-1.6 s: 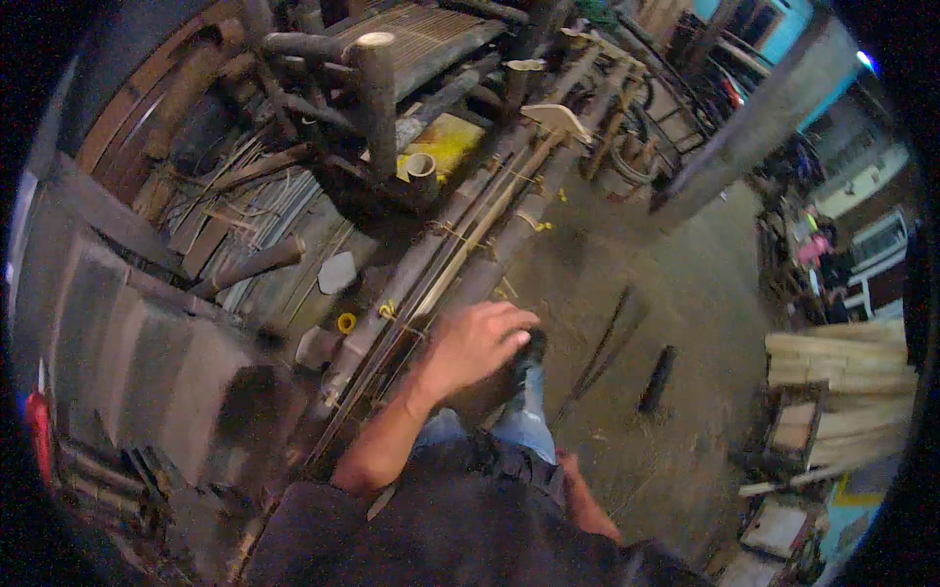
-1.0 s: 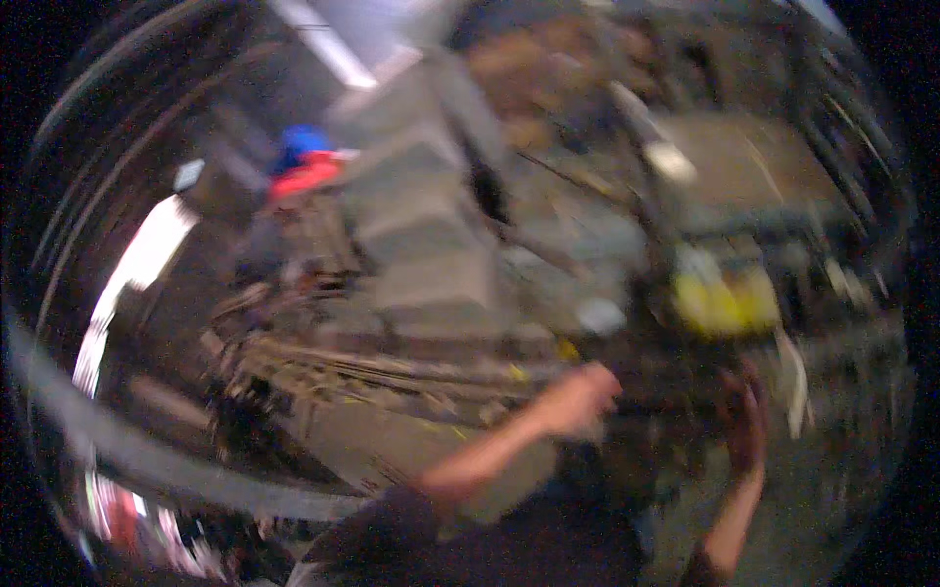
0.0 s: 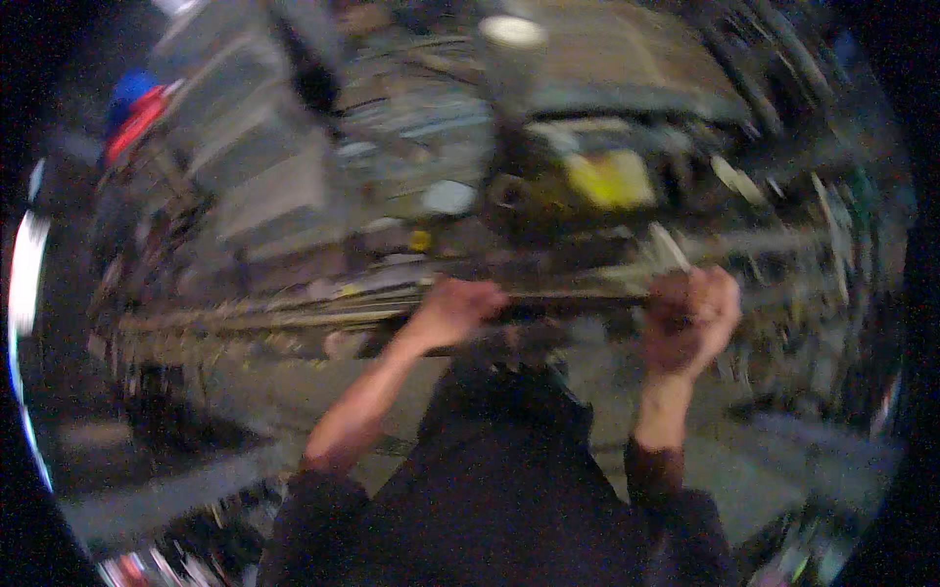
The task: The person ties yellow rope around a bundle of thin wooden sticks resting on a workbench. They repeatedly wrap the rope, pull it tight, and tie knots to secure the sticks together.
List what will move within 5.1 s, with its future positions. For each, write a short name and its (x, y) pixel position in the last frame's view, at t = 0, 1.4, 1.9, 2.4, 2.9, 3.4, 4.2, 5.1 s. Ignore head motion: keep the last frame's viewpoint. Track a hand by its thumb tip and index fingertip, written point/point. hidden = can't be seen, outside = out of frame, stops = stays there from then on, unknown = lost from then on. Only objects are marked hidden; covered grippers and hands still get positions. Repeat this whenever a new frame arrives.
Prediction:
long thin bamboo strip: (441, 296) (529, 286) (480, 293) (524, 289) (531, 305) (547, 304) (537, 313) (436, 313)
yellow rope bundle: hidden hidden (456, 264) (514, 233) (561, 210) (540, 234) (540, 234) hidden
left hand: (499, 300)/(492, 304) (518, 301)/(518, 293) (540, 298)/(535, 293) (543, 244)/(548, 253) (558, 227)/(550, 226) (624, 294)/(623, 289) (641, 297)/(634, 295) (377, 254)/(384, 252)
right hand: (703, 265)/(681, 272) (518, 376)/(523, 361) (530, 226)/(534, 228) (479, 389)/(490, 391) (587, 316)/(579, 321) (625, 365)/(626, 356) (618, 373)/(606, 355) (557, 368)/(557, 369)

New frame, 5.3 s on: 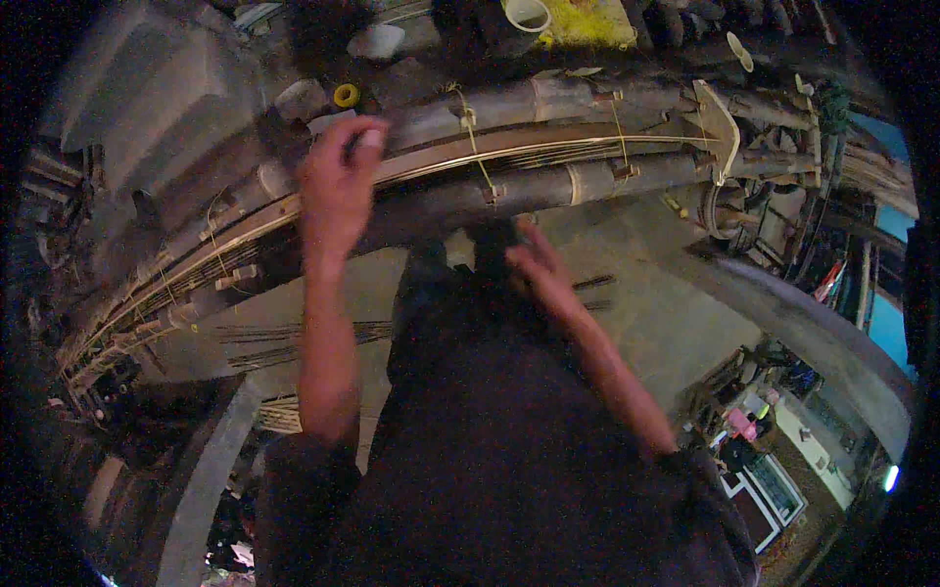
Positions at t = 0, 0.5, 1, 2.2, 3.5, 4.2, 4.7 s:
long thin bamboo strip: (404, 175) (375, 171) (370, 179) (249, 226) (212, 252) (240, 239) (216, 242)
yellow rope bundle: hidden (345, 65) (419, 81) (419, 81) hidden hidden hidden
yellow rope bundle: hidden hidden hidden (177, 181) (305, 168) stops
yellow rope bundle: hidden hidden hidden hidden (231, 337) (151, 229) (151, 229)
left hand: (380, 134)/(380, 129) (466, 155)/(454, 157) (472, 123)/(471, 135) (331, 198)/(332, 194) (206, 235)/(213, 225) (228, 241)/(233, 243) (192, 158)/(199, 157)
right hand: (514, 250)/(511, 240) (341, 34)/(339, 18) (432, 269)/(436, 265) (163, 158)/(197, 130) (239, 322)/(237, 311) (248, 329)/(241, 319) (243, 239)/(235, 225)

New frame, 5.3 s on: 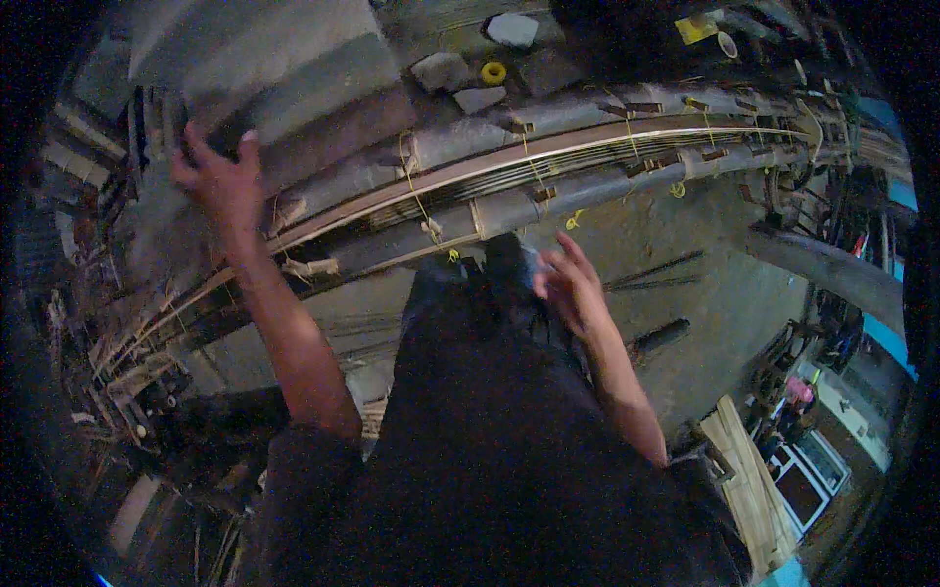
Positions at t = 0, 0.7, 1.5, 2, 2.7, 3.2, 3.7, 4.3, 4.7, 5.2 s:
long thin bamboo strip: (441, 173) (444, 176) (391, 189) (331, 214) (361, 203) (351, 209) (421, 182) (307, 225) (292, 230) (299, 232)
yellow rope bundle: hidden hidden hidden hidden (446, 115) (279, 168) (402, 85) hidden hidden hidden
yellow rope bundle: hidden hidden hidden hidden hidden (487, 373) (520, 247) stops
left hand: (238, 130)/(211, 122) (517, 148)/(503, 152) (344, 125)/(351, 120) (228, 88)/(227, 67) (423, 204)/(414, 176) (414, 196)/(410, 196) (401, 84)/(410, 112) (264, 230)/(268, 217) (211, 233)/(219, 232) (288, 246)/(284, 240)
right hand: (551, 259)/(543, 242) (478, 56)/(462, 50) (563, 295)/(559, 267) (367, 214)/(356, 199) (448, 216)/(449, 203) (396, 229)/(382, 212) (499, 189)/(485, 176) (349, 232)/(324, 222) (369, 227)/(351, 214) (326, 247)/(314, 237)

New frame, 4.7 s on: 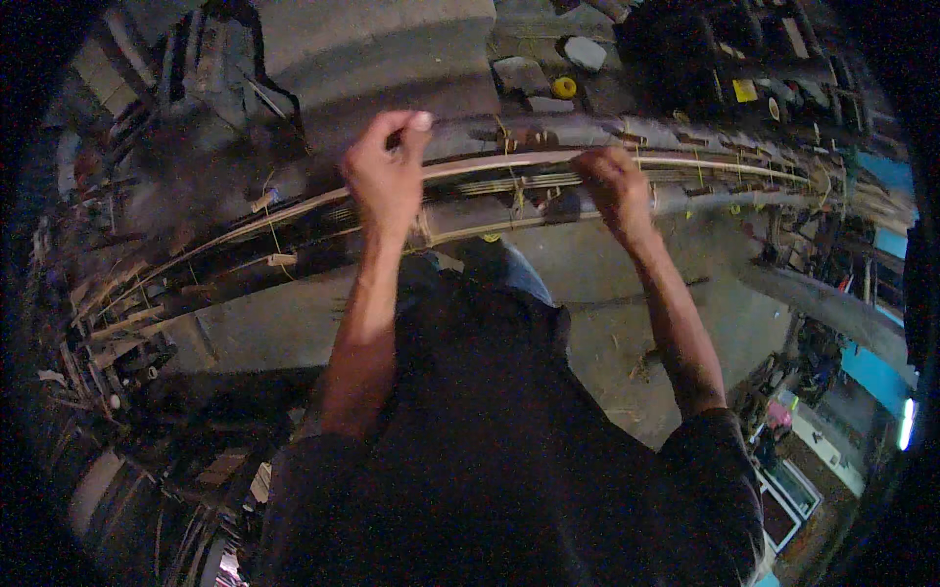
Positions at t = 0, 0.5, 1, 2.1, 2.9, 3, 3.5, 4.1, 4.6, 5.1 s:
long thin bamboo strip: (477, 163) (504, 164) (496, 160) (496, 160) (453, 170) (406, 182) (463, 178) (462, 180) (462, 180) (461, 168)
yellow rope bundle: hidden hidden hidden hidden (589, 142) (575, 139) (520, 131) (520, 131) hidden hidden
yellow rope bundle: hidden hidden hidden hidden hidden hidden (473, 283) (491, 261) (503, 246) (503, 246)
left hand: (424, 120)/(420, 127) (493, 173)/(485, 166) (298, 70)/(277, 58) (410, 103)/(405, 96) (490, 183)/(485, 155) (487, 182)/(481, 157) (487, 166)/(486, 167) (424, 55)/(417, 55) (294, 143)/(307, 137) (407, 173)/(399, 166)
right hand: (586, 178)/(574, 161) (530, 186)/(526, 172) (638, 166)/(628, 142) (522, 180)/(528, 169) (574, 183)/(564, 155) (486, 198)/(472, 162) (474, 254)/(462, 254) (469, 264)/(457, 239) (432, 278)/(428, 274) (364, 113)/(376, 91)

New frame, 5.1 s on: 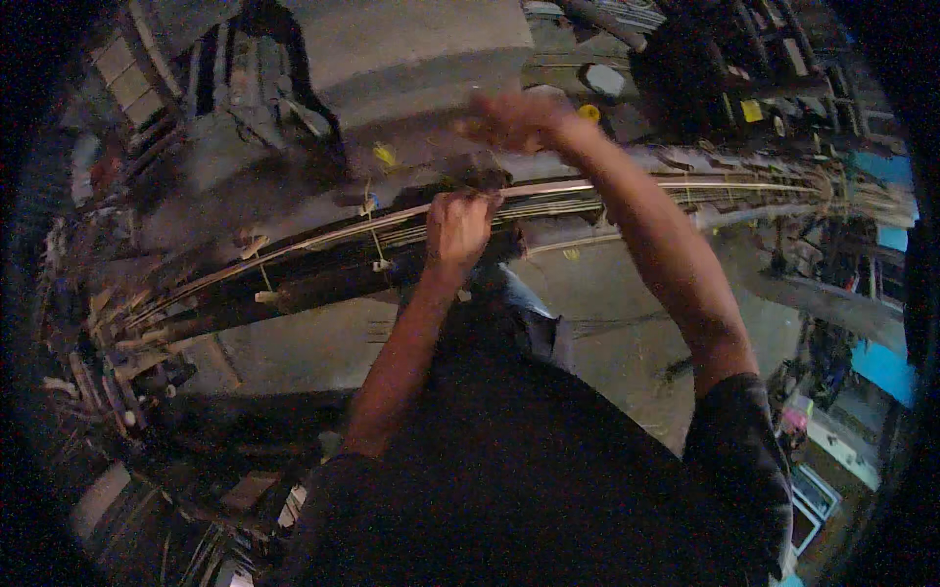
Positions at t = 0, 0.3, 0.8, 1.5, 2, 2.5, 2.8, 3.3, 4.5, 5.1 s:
long thin bamboo strip: (507, 191) (478, 204) (502, 196) (505, 189) (499, 196) (419, 212) (414, 236) (452, 210) (405, 208) (419, 214)
yellow rope bundle: (385, 154) (449, 145) (407, 100) (375, 150) hidden hidden hidden hidden hidden hidden
yellow rope bundle: hidden (483, 388) (561, 253) (561, 253) hidden hidden hidden hidden hidden hidden
yellow rope bundle: hidden hidden hidden hidden hidden hidden (234, 209) (278, 175) hidden hidden
yellow rope bundle: hidden hidden hidden hidden hidden hidden hidden hidden (181, 254) (254, 200)
left hand: (493, 193)/(486, 186) (474, 213)/(471, 209) (471, 118)/(463, 130) (398, 345)/(409, 344) (446, 244)/(439, 213) (323, 203)/(322, 182) (368, 236)/(350, 225) (359, 243)/(360, 238) (270, 265)/(268, 258) (253, 209)/(264, 224)
right hand: (466, 135)/(469, 115) (473, 299)/(463, 294) (547, 182)/(547, 177) (556, 178)/(557, 173) (532, 173)/(534, 165) (391, 315)/(391, 298) (283, 216)/(279, 203) (370, 345)/(366, 339) (187, 222)/(203, 204) (274, 325)/(262, 312)

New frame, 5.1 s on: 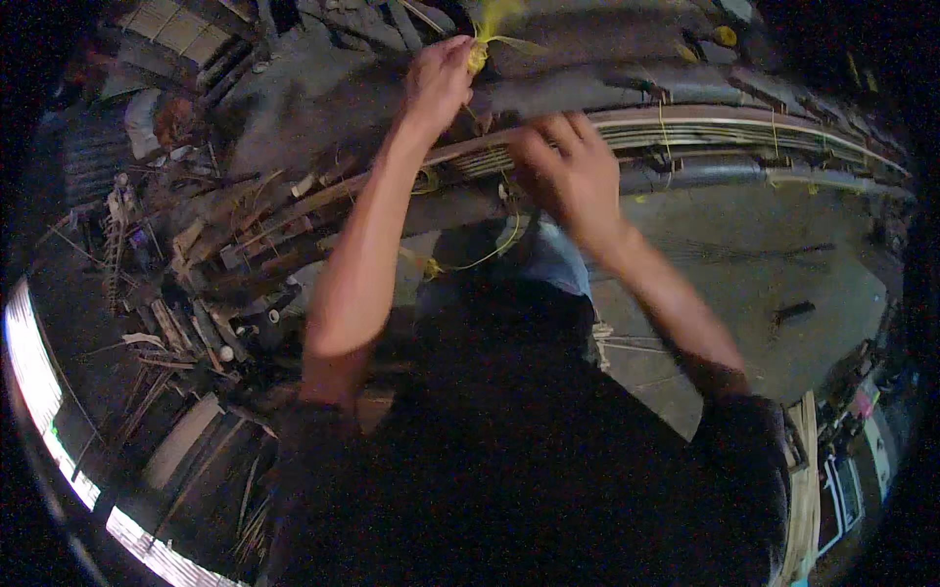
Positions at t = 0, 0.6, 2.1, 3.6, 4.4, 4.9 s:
yellow rope bundle: (482, 44) (339, 110) hidden hidden hidden hidden
yellow rope bundle: hidden hidden hidden (171, 127) (184, 184) (225, 136)
left hand: (485, 54)/(490, 78) (313, 80)/(320, 66) (286, 134)/(297, 143) (283, 218)/(284, 215) (294, 213)/(299, 206) (279, 133)/(289, 136)
right hand: (509, 211)/(497, 191) (470, 206)/(485, 205) (373, 304)/(353, 287) (238, 155)/(272, 154) (186, 171)/(211, 174) (328, 306)/(332, 298)

